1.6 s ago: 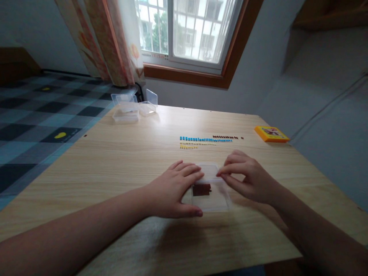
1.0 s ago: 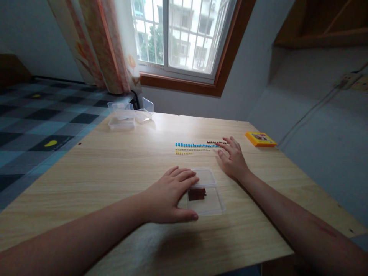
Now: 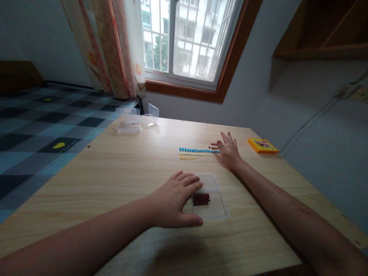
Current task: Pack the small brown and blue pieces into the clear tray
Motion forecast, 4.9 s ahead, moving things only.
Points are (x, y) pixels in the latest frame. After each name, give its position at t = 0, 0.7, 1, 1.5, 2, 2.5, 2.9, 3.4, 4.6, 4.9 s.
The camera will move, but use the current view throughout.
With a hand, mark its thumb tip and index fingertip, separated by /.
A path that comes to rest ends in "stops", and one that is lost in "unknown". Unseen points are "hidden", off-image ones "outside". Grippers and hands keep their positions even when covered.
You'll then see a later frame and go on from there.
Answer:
small brown piece: (209, 147) (208, 146) (208, 146) (217, 171) (212, 205) (212, 204) stops
right hand: (216, 141)/(211, 143) (209, 144)/(208, 144) (209, 146)/(208, 146) (217, 171)/(217, 174) (218, 203)/(214, 210) (218, 205)/(215, 211) (217, 204)/(216, 214) (218, 204)/(215, 212) (216, 209)/(213, 219) (212, 209)/(210, 217)

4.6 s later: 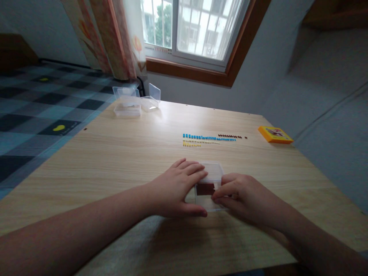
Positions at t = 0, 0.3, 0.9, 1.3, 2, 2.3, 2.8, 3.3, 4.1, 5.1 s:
small brown piece: (219, 136) (219, 136) (219, 136) (219, 136) (219, 136) (219, 136) (219, 136) (219, 136) (215, 132) (227, 194)
right hand: (219, 199)/(216, 208) (216, 199)/(214, 207) (238, 142)/(234, 141) (240, 140)/(236, 132) (230, 132)/(225, 130) (223, 135)/(218, 135) (217, 131)/(216, 133) (217, 132)/(214, 131) (216, 133)/(213, 133) (228, 192)/(224, 199)

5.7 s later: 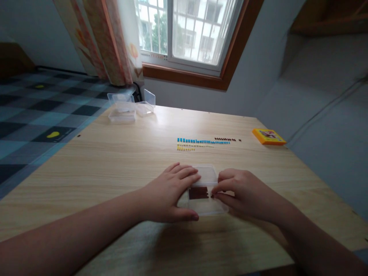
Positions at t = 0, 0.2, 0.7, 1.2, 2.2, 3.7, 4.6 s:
right hand: (217, 194)/(212, 200) (220, 195)/(214, 201) (216, 196)/(214, 202) (218, 195)/(214, 202) (216, 193)/(212, 200) (217, 189)/(215, 193) (221, 140)/(219, 138)

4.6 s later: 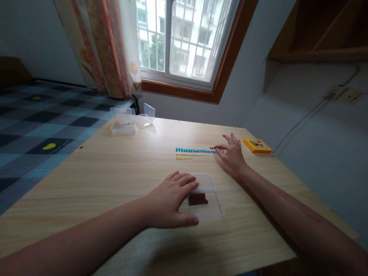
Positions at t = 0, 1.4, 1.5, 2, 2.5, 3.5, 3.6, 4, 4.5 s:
small brown piece: (211, 148) (211, 148) (211, 148) (205, 146) (206, 149) (209, 195) (209, 196) (207, 197) (206, 197)
right hand: (216, 149)/(214, 148) (208, 146)/(206, 145) (208, 146)/(206, 145) (208, 146)/(206, 144) (211, 149)/(209, 150) (216, 197)/(212, 202) (217, 197)/(212, 202) (215, 198)/(210, 205) (213, 198)/(210, 206)

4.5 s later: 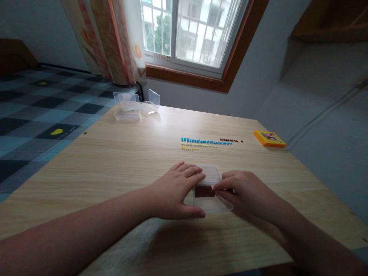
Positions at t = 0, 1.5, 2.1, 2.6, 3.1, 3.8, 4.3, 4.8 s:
right hand: (220, 191)/(215, 199) (218, 196)/(218, 201) (217, 195)/(218, 200) (218, 195)/(220, 201) (243, 140)/(237, 147) (251, 136)/(244, 135) (250, 138)/(243, 137) (250, 138)/(242, 138)

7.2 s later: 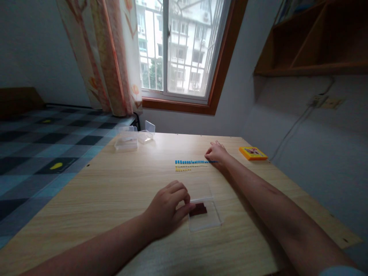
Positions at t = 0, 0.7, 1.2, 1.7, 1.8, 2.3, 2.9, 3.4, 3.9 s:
small brown piece: (206, 156) (215, 211) (213, 219) (212, 219) (212, 218) (209, 207) (207, 204) stops
left hand: (192, 202)/(186, 207) (196, 209)/(192, 213) (204, 231)/(201, 212) (203, 234)/(203, 207) (202, 230)/(203, 207) stops
right hand: (207, 157)/(205, 156) (221, 210)/(217, 216) (220, 214)/(216, 221) (219, 218)/(213, 226) (220, 217)/(214, 226) (214, 204)/(214, 210) (214, 206)/(214, 213) stops

